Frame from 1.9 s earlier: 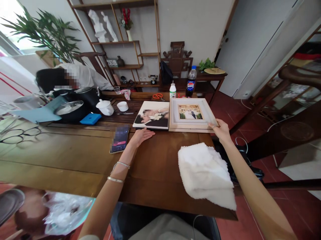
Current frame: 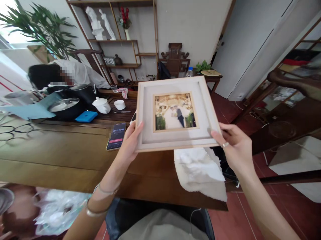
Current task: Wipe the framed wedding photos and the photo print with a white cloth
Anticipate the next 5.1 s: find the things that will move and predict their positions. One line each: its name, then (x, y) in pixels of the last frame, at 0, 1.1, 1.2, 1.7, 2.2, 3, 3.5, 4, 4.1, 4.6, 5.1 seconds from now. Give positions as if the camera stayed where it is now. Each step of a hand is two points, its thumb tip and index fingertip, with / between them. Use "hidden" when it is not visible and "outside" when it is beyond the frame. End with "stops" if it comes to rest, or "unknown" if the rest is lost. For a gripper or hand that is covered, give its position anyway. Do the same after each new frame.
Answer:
framed wedding photo with gold inner border: (175, 112) (137, 170) (139, 169) (153, 166) (153, 163) (155, 167) stops
white fluffy cloth: (199, 171) (203, 166) (203, 170) (209, 164) (188, 165) (176, 180) (183, 177) (185, 174) (186, 173) (183, 163) (185, 164)
left hand: (144, 122)/(145, 120) (101, 186)/(97, 177) (105, 180)/(101, 175) (124, 172)/(123, 167) (130, 164)/(132, 158) (183, 162)/(184, 158) (192, 156)/(195, 152) (196, 152)/(192, 153) (195, 149)/(191, 151) (183, 139)/(183, 142) (182, 138)/(190, 138)
right hand: (215, 132)/(217, 124) (221, 172)/(223, 157) (223, 172)/(220, 164) (221, 160)/(226, 160) (215, 165)/(218, 164) (193, 161)/(194, 163) (201, 170)/(212, 174) (203, 163)/(204, 167) (208, 162)/(210, 163) (214, 161)/(217, 166) (203, 156)/(211, 142)

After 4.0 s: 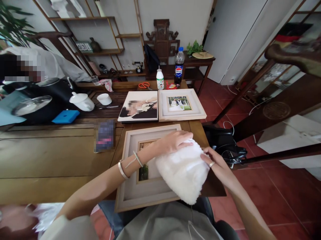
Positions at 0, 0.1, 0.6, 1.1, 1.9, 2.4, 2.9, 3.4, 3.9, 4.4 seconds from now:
framed wedding photo with gold inner border: (151, 165) (151, 165) (151, 165) (151, 165) (151, 165) (151, 165) (151, 165) (159, 157) (161, 158) (162, 155)
white fluffy cloth: (183, 168) (184, 167) (180, 157) (182, 159) (189, 170) (201, 176) (246, 143) (195, 159) (199, 164) (191, 154)
left hand: (193, 144)/(189, 145) (191, 141)/(188, 143) (179, 132)/(178, 135) (177, 131)/(185, 130) (186, 140)/(192, 136) (197, 155)/(195, 140) (133, 159)/(130, 148) (133, 160)/(132, 145) (139, 160)/(144, 147) (140, 152)/(144, 142)
right hand: (201, 154)/(202, 157) (205, 153)/(207, 153) (212, 151)/(214, 155) (200, 147)/(208, 131) (199, 182)/(193, 172) (215, 157)/(212, 145) (236, 152)/(238, 146) (203, 178)/(200, 186) (206, 179)/(201, 179) (200, 164)/(190, 159)

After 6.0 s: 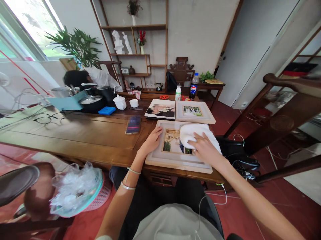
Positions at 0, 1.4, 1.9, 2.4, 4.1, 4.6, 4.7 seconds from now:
white fluffy cloth: (199, 137) (194, 127) (185, 150) (188, 152) hidden (200, 151) (198, 152)
right hand: (197, 150)/(187, 145) (189, 139)/(182, 130) (179, 167)/(169, 162) (180, 170)/(171, 164) unknown

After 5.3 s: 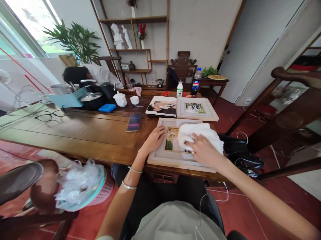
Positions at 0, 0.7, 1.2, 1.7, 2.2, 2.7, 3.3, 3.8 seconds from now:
white fluffy cloth: (199, 137) (197, 125) (193, 147) (187, 136) (190, 132) (188, 150) (201, 122) (200, 150)
right hand: (195, 151)/(184, 144) (191, 134)/(183, 128) (195, 164)/(181, 157) (185, 149)/(174, 145) (184, 145)/(175, 139) (189, 171)/(175, 167) (199, 131)/(192, 125) (204, 169)/(189, 160)

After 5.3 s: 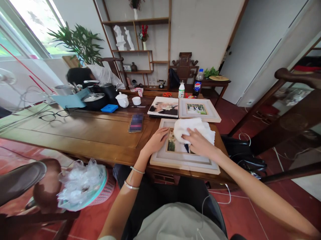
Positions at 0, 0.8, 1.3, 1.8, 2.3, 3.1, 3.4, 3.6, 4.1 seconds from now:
white fluffy cloth: (193, 131) (191, 121) (186, 156) (177, 121) (205, 125) (198, 122) (197, 150) (183, 148) (203, 150)
right hand: (193, 143)/(181, 137) (197, 133)/(184, 127) (201, 173)/(180, 166) (182, 129)/(171, 125) (207, 136)/(195, 133) (199, 134)/(187, 128) (194, 167)/(178, 157) (179, 170)/(166, 160) (199, 167)/(186, 163)

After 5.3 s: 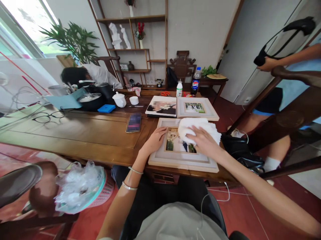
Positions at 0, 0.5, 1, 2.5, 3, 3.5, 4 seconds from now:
white fluffy cloth: (197, 131) (193, 141) (197, 122) (180, 148) (207, 131) (207, 148) (198, 121)
right hand: (198, 144)/(185, 136) (197, 157)/(182, 152) (202, 135)/(188, 128) (186, 166)/(169, 165) (211, 141)/(198, 135) (203, 162)/(189, 156) (201, 133)/(189, 125)

